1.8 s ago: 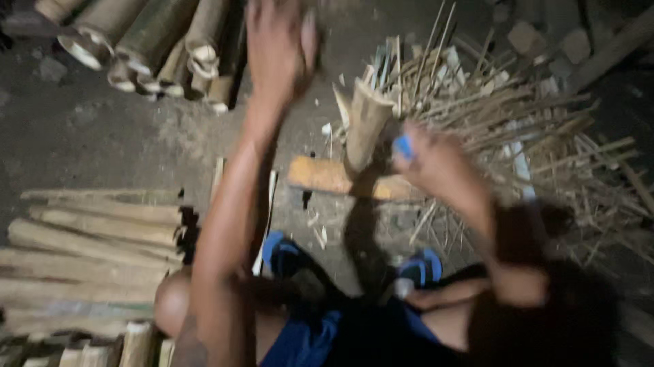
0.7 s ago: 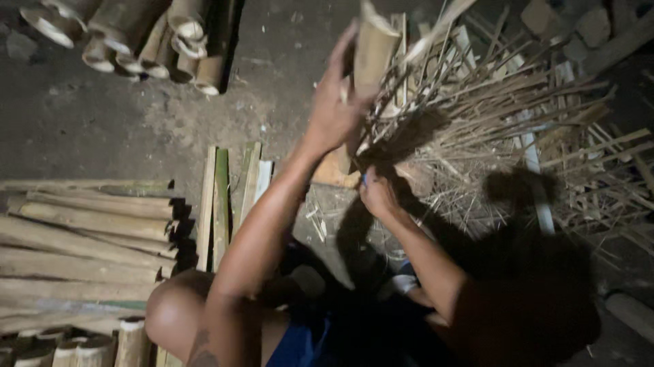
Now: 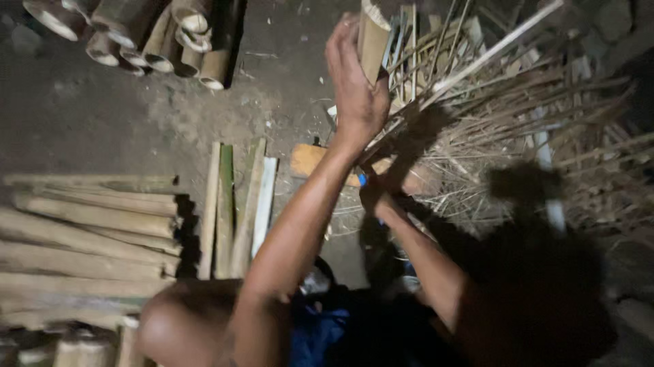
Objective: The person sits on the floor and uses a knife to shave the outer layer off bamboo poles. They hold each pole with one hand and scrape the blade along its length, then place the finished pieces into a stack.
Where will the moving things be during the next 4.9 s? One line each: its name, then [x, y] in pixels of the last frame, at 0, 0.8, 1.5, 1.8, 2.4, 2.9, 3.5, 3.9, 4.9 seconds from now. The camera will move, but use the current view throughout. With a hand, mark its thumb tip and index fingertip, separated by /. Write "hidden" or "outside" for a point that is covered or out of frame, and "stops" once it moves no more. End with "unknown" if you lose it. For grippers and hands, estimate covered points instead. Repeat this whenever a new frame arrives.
blue-handled knife: [360, 171] [363, 172] [418, 161] [363, 165] [346, 153] [362, 170] [371, 177] [342, 149] [356, 155]
wide split bamboo slat: [370, 66] [381, 59] [276, 100] [273, 110] [296, 123] [297, 124] [287, 115] [291, 99] [290, 94]
left hand: [374, 71]/[358, 4] [377, 74]/[366, 15] [250, 66]/[215, 47] [248, 82]/[237, 74] [287, 105]/[291, 109] [278, 105]/[277, 89] [261, 113]/[232, 74] [302, 87]/[258, 63] [300, 79]/[259, 40]
right hand: [372, 182]/[373, 178] [368, 191]/[372, 184] [414, 193]/[422, 186] [380, 200]/[383, 191] [364, 194]/[366, 199] [372, 188]/[373, 181] [375, 200]/[385, 203] [351, 184]/[354, 179] [367, 183]/[369, 182]

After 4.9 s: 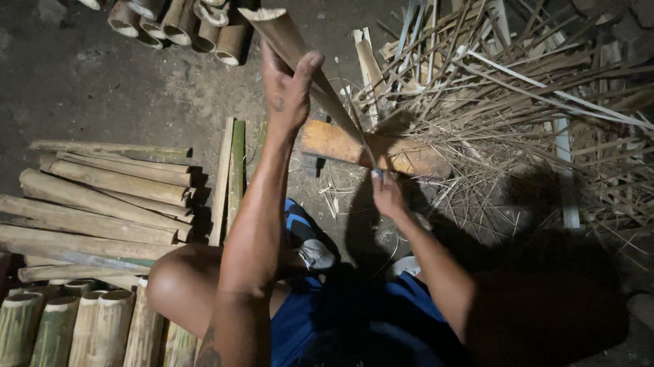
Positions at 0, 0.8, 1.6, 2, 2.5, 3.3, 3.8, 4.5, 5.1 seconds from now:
blue-handled knife: [366, 146] [376, 161] [385, 181] [373, 155] [364, 145] [356, 153] [372, 179] [358, 144] [363, 142]
wide split bamboo slat: [309, 73] [294, 72] [329, 71] [320, 78] [309, 96] [303, 91] [294, 98] [306, 80] [311, 72]
left hand: [319, 58]/[284, 24] [323, 97]/[304, 84] [340, 102]/[329, 97] [328, 79]/[313, 56] [280, 50]/[292, 49] [263, 46]/[284, 54] [271, 60]/[263, 39] [305, 63]/[265, 31] [299, 34]/[246, 29]
right hand: [375, 172]/[377, 172] [382, 185]/[383, 194] [383, 191]/[379, 205] [379, 182]/[380, 193] [365, 158]/[373, 153] [359, 172]/[362, 172] [374, 188]/[379, 190] [368, 172]/[373, 169] [368, 162]/[371, 163]

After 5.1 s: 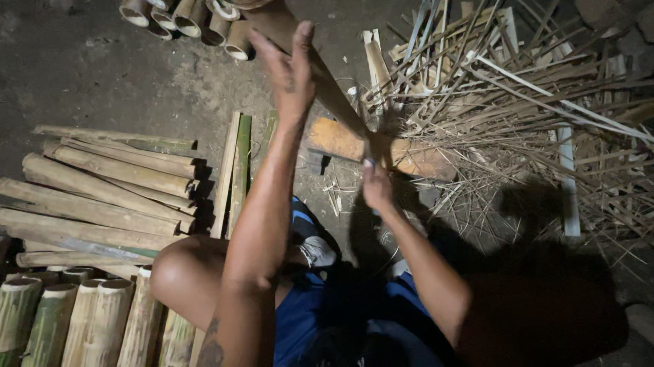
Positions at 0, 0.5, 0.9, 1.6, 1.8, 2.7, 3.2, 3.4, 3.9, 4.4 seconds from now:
blue-handled knife: [366, 143] [378, 155] [381, 163] [280, 175] [255, 192] [223, 208] [238, 196] [238, 181] [326, 126] [490, 126]
wide split bamboo slat: [317, 71] [293, 72] [283, 69] [170, 167] [150, 194] [128, 181] stops
narrow split bamboo slat: [269, 133] [269, 133] [269, 133] [269, 133] [269, 133] [269, 133] [257, 198] [254, 200] [234, 82] [410, 100]
left hand: [308, 34]/[254, 26] [303, 68]/[265, 57] [285, 81]/[257, 71] [221, 190]/[199, 198] [190, 209]/[165, 230] [197, 215]/[189, 215] [258, 223]/[257, 219] [251, 209]/[240, 206] [265, 106]/[245, 90] [425, 126]/[413, 71]
right hand: [370, 163]/[373, 164] [384, 180]/[385, 188] [386, 192]/[384, 201] [306, 198]/[312, 209] [281, 212]/[292, 217] [252, 229]/[264, 225] [262, 222]/[273, 222] [261, 213]/[273, 213] [333, 174]/[336, 178] [482, 191]/[497, 151]

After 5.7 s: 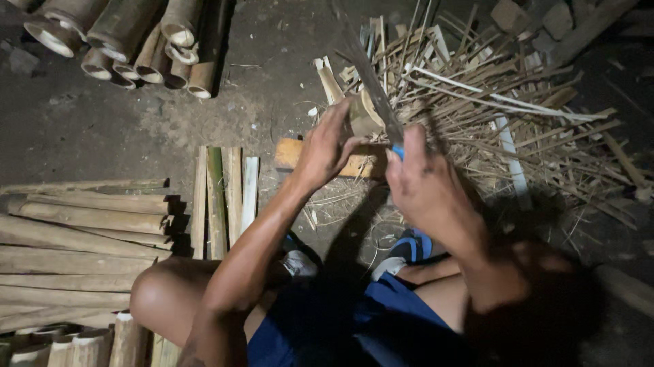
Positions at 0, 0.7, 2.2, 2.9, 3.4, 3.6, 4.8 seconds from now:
blue-handled knife: [376, 97] [366, 91] [351, 139] [340, 161] [343, 158] [348, 150] [355, 178]
narrow split bamboo slat: [362, 120] [361, 126] [347, 112] [287, 61] [323, 52] [318, 51] [312, 61]
left hand: [364, 143]/[352, 98] [360, 144]/[351, 99] [292, 71]/[289, 69] [298, 46]/[284, 26] [335, 65]/[307, 19] [330, 62]/[299, 18] [318, 45]/[296, 23]
right hand: [393, 157]/[407, 140] [396, 161]/[406, 140] [380, 166]/[384, 146] [348, 186]/[353, 172] [346, 166]/[350, 154] [352, 157]/[355, 149] [363, 198]/[365, 191]

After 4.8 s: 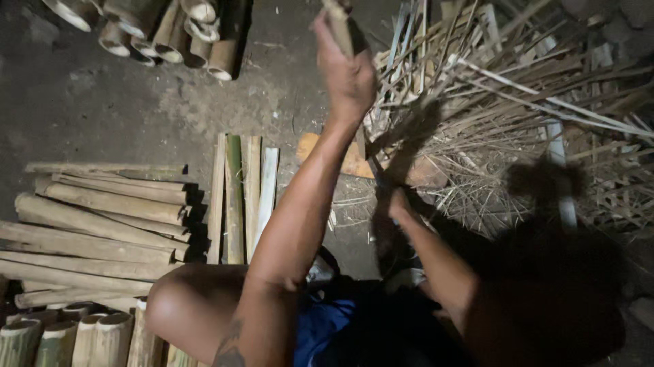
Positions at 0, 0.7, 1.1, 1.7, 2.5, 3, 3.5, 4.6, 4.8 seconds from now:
blue-handled knife: [376, 171] [361, 145] [358, 153] [371, 167] [361, 168] [330, 144] [364, 174] stops
narrow split bamboo slat: [349, 56] [319, 116] [320, 119] [320, 115] [290, 111] [288, 107] [298, 108] [284, 80] [292, 81]
left hand: [355, 31]/[330, 2] [314, 86]/[300, 69] [321, 98]/[304, 81] [313, 86]/[311, 84] [251, 79]/[260, 64] [296, 95]/[265, 63] [296, 79]/[230, 49] [296, 83]/[279, 74] [319, 110]/[312, 105]
right hand: [383, 194]/[386, 186] [380, 196]/[378, 191] [372, 189]/[365, 200] [379, 187]/[377, 195] [374, 192]/[375, 201] [355, 193]/[349, 200] [373, 195]/[373, 208] [369, 197]/[369, 210] [371, 198]/[371, 214]

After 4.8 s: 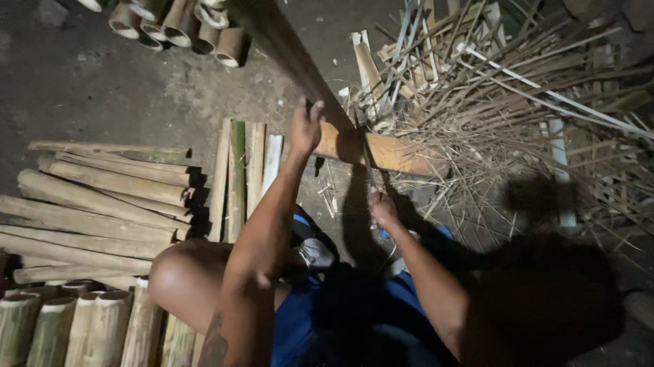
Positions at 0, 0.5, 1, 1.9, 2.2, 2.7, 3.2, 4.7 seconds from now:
blue-handled knife: [368, 163] [370, 170] [360, 149] [359, 161] [354, 154] [351, 145] [365, 166] [239, 202]
narrow split bamboo slat: [298, 69] [320, 53] [306, 80] [291, 101] [288, 97] [303, 85] [301, 83] [133, 192]
left hand: [323, 99]/[317, 94] [328, 74]/[317, 66] [306, 57]/[280, 42] [265, 55]/[268, 62] [265, 62]/[271, 69] [311, 73]/[275, 32] [311, 69]/[258, 31] [205, 209]/[186, 220]
right hand: [372, 189]/[372, 206] [375, 190]/[373, 205] [366, 177]/[370, 177] [371, 184]/[375, 182] [363, 182]/[368, 179] [368, 186]/[369, 191] [370, 179]/[377, 181] [269, 222]/[284, 227]

